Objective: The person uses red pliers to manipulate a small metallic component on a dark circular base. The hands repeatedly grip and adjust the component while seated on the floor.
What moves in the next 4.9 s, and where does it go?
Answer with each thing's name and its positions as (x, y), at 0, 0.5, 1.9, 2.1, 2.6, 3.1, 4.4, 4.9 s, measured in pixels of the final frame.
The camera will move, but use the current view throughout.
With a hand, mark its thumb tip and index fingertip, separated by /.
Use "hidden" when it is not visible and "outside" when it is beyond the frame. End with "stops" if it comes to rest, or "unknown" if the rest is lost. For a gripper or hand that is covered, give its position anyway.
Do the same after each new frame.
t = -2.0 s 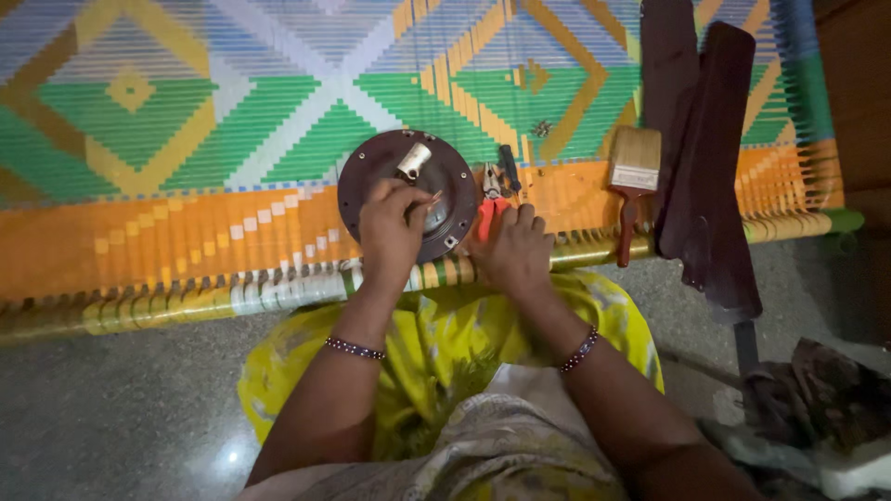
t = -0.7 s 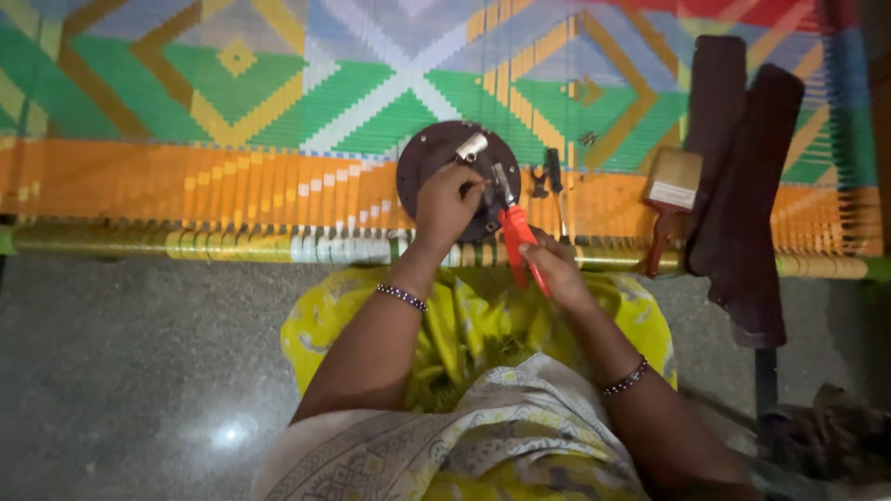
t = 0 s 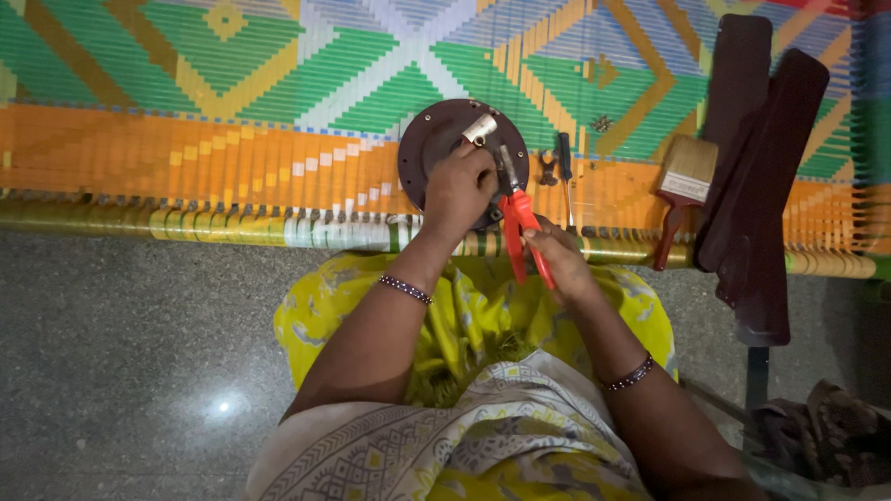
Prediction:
right hand: (531, 234)/(523, 236) (532, 233)/(521, 235) (527, 226)/(518, 222) (528, 226)/(517, 221) (527, 226)/(518, 224) (521, 229)/(516, 225) (512, 228)/(517, 220) (514, 228)/(522, 214)

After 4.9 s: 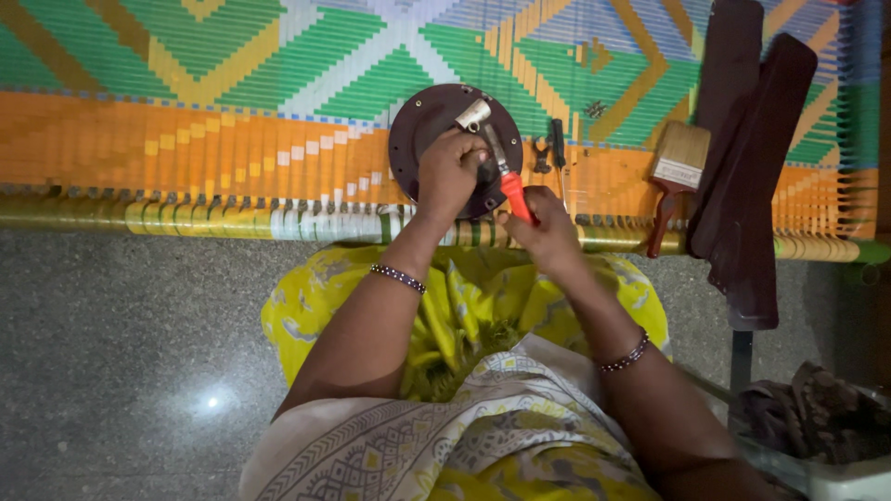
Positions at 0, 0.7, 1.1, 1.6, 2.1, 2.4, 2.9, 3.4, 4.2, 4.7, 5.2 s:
right hand: (507, 218)/(514, 204) (502, 209)/(518, 206) (513, 202)/(502, 208) (510, 206)/(502, 210) (505, 209)/(501, 212) (503, 210)/(501, 214) (509, 206)/(504, 209) (510, 204)/(505, 208) (505, 207)/(504, 209) (499, 214)/(508, 211) (504, 208)/(501, 216)

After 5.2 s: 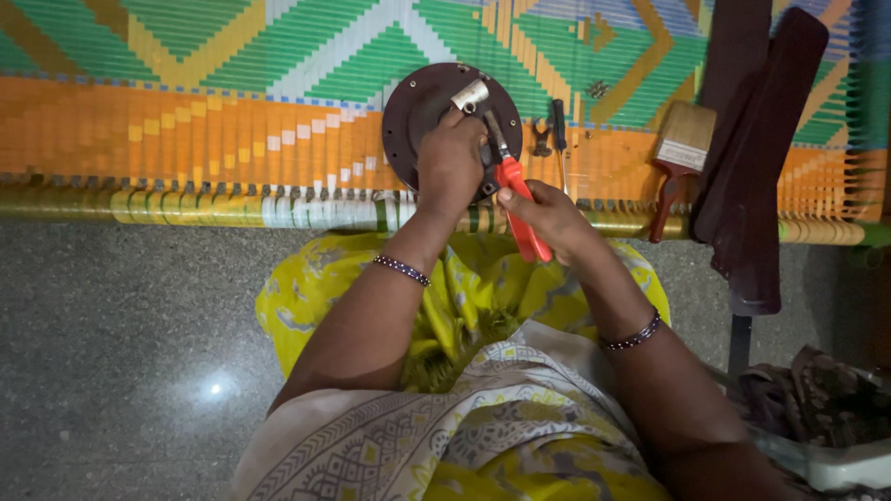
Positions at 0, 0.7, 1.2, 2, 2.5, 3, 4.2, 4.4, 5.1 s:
right hand: (504, 194)/(501, 203) (480, 195)/(508, 191) (509, 180)/(491, 187) (505, 184)/(499, 187) (502, 183)/(497, 188) (505, 182)/(499, 188) (500, 196)/(523, 179) (495, 195)/(519, 182) (502, 192)/(506, 193)

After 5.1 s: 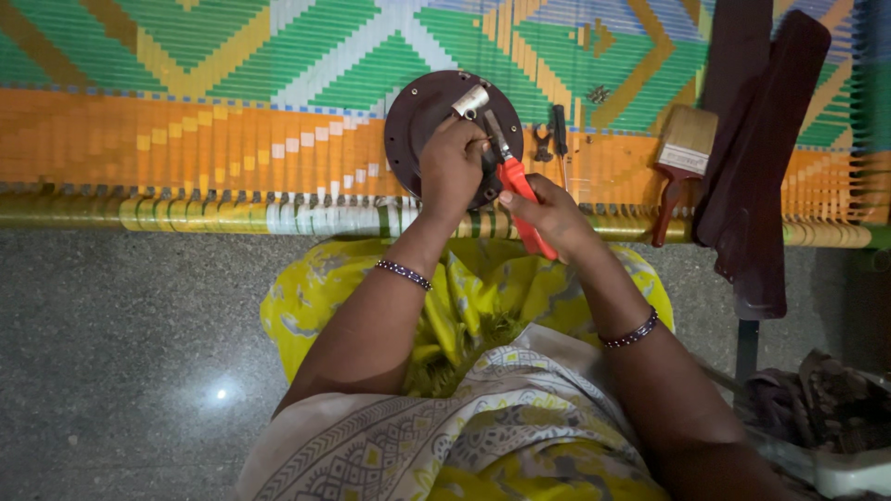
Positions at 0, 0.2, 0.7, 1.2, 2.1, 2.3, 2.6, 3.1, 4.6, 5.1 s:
right hand: (504, 196)/(509, 198) (503, 199)/(513, 201) (498, 200)/(515, 206) (487, 193)/(494, 195) (506, 186)/(501, 186) (502, 186)/(498, 188) (501, 188)/(499, 182) (500, 188)/(499, 187) (494, 200)/(518, 182) (497, 200)/(521, 171)

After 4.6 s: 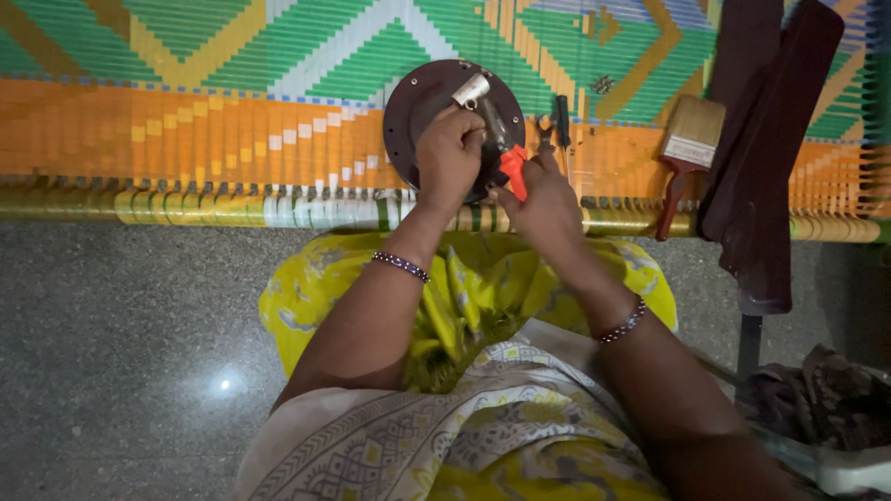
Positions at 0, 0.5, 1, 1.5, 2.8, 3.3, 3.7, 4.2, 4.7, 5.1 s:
right hand: (495, 192)/(520, 173) (498, 191)/(523, 162) (506, 183)/(498, 184) (508, 186)/(530, 165) (516, 191)/(523, 199) (512, 195)/(516, 201) (507, 193)/(520, 199) (495, 195)/(510, 193) (516, 184)/(504, 184) (506, 188)/(510, 199)

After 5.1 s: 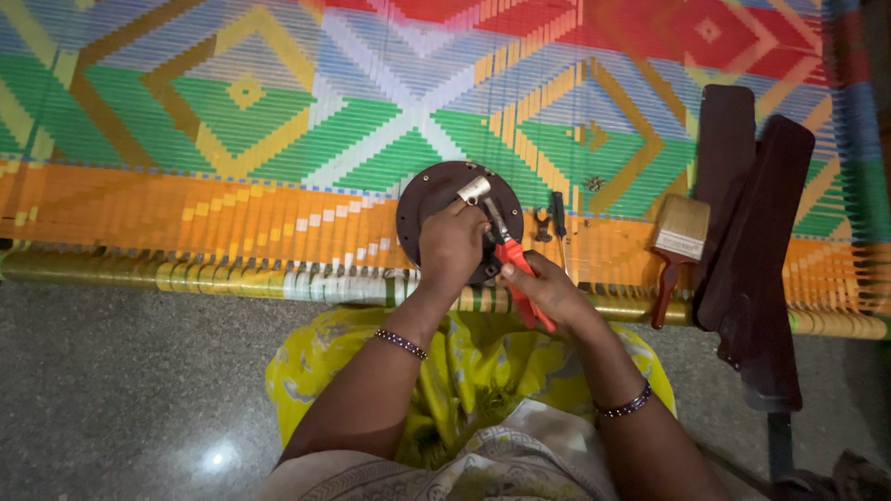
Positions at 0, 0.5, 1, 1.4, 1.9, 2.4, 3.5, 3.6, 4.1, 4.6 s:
right hand: (504, 267)/(510, 276) (497, 273)/(507, 277) (502, 258)/(494, 262) (506, 262)/(504, 274) (495, 273)/(508, 273) (495, 272)/(508, 269) (485, 269)/(507, 254) (494, 267)/(519, 250) (512, 255)/(498, 264) (509, 273)/(525, 250)

